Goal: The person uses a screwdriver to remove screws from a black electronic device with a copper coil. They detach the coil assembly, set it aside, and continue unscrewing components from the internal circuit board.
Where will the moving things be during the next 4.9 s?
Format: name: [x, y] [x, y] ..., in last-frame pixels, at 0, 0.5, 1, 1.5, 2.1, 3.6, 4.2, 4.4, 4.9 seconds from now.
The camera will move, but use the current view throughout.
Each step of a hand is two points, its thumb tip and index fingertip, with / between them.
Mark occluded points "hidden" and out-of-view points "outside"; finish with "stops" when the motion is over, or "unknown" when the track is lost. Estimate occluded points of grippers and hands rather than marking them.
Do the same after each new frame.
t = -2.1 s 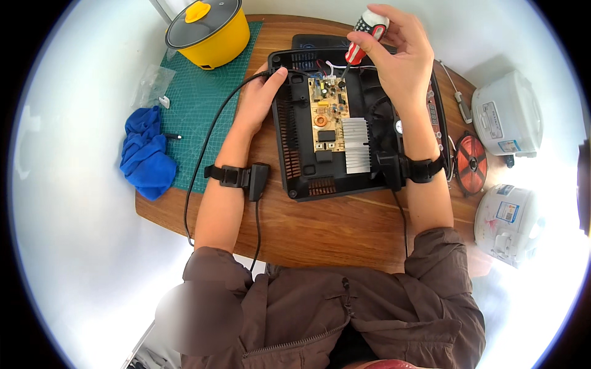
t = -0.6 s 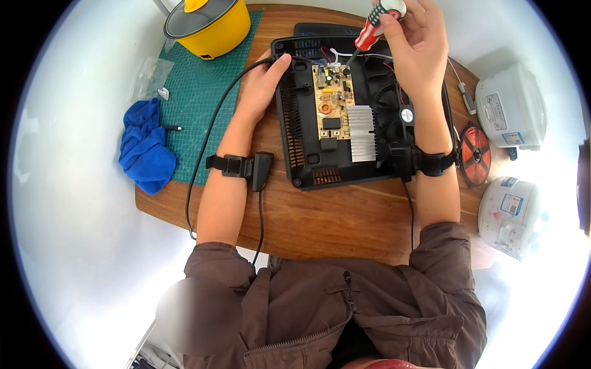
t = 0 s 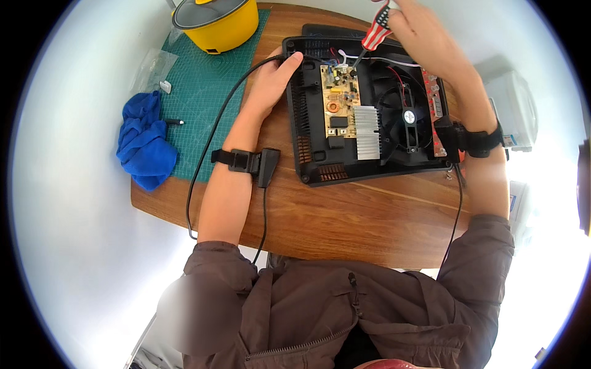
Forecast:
screwdriver with stars-and-stripes handle: [376, 34] [382, 39] [383, 39] [381, 40] [376, 38] [377, 42] [386, 41] stops
left hand: [300, 54]/[304, 52] [301, 53]/[304, 50] [304, 52]/[307, 47] [299, 54]/[302, 50] [301, 54]/[305, 50] [311, 46]/[305, 44] [309, 63]/[299, 35] stops
right hand: [374, 8]/[380, 16] [400, 18]/[407, 12] [393, 23]/[388, 0] [390, 22]/outside [382, 26]/outside [384, 17]/[392, 1] [398, 24]/outside [398, 20]/[395, 2] [410, 24]/[412, 8]

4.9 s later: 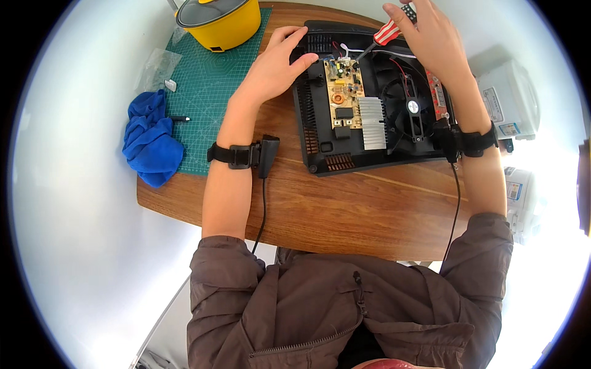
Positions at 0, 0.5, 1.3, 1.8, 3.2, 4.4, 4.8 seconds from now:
screwdriver with stars-and-stripes handle: [387, 32] [385, 33] [385, 33] [389, 32] [408, 21] [368, 32] [365, 34]
left hand: [313, 57]/[303, 30] [314, 56]/[303, 30] [314, 55]/[304, 30] [314, 55]/[304, 29] [326, 45]/[318, 20] [291, 36]/[287, 35] [291, 38]/[286, 37]
right hand: [407, 13]/outside [396, 12]/outside [396, 15]/[395, 3] [390, 13]/outside [440, 19]/outside [386, 26]/outside [386, 28]/[388, 1]

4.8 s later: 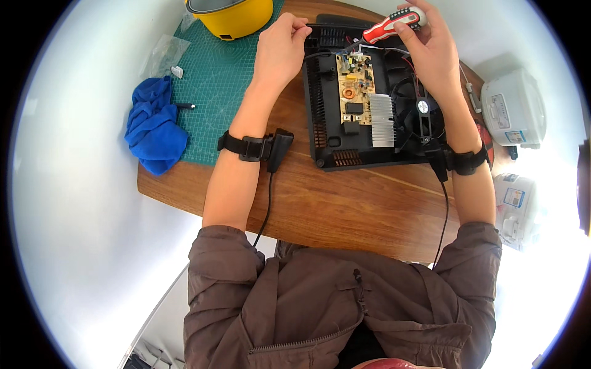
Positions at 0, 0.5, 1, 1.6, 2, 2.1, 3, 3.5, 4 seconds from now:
screwdriver with stars-and-stripes handle: [381, 30] [362, 21] [356, 20] [362, 19] [362, 19] [365, 20] [356, 26] [354, 26] [368, 24]
right hand: [403, 26]/outside outside outside outside outside outside [368, 5]/outside stops

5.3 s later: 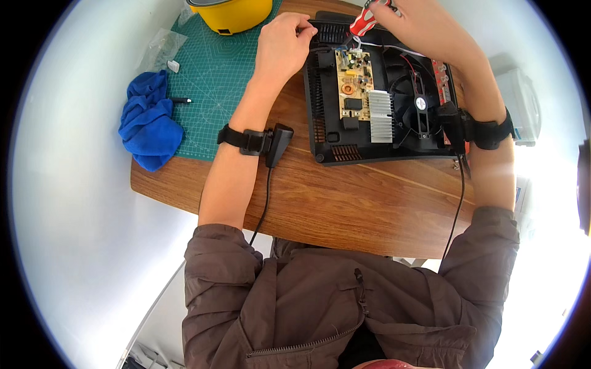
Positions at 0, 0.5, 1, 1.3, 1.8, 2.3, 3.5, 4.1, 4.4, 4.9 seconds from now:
screwdriver with stars-and-stripes handle: [364, 21] [368, 23] [367, 23] [373, 23] [377, 23] [419, 25] [483, 76] [479, 70] [479, 70] [486, 72]
left hand: [312, 29]/[305, 26] [313, 30]/[306, 29] [313, 30]/[308, 30] [326, 30]/[321, 26] [337, 39]/[333, 39] [330, 36]/[332, 39] [324, 42]/[327, 41] [325, 39]/[330, 42] [327, 41]/[332, 42] [326, 50]/[324, 48]
right hand: [373, 3]/outside [381, 3]/outside [379, 7]/outside [389, 4]/outside [401, 17]/outside [445, 33]/[445, 3] [495, 93]/[496, 88] [493, 91]/[495, 86] [494, 91]/[496, 87] [500, 94]/[503, 91]

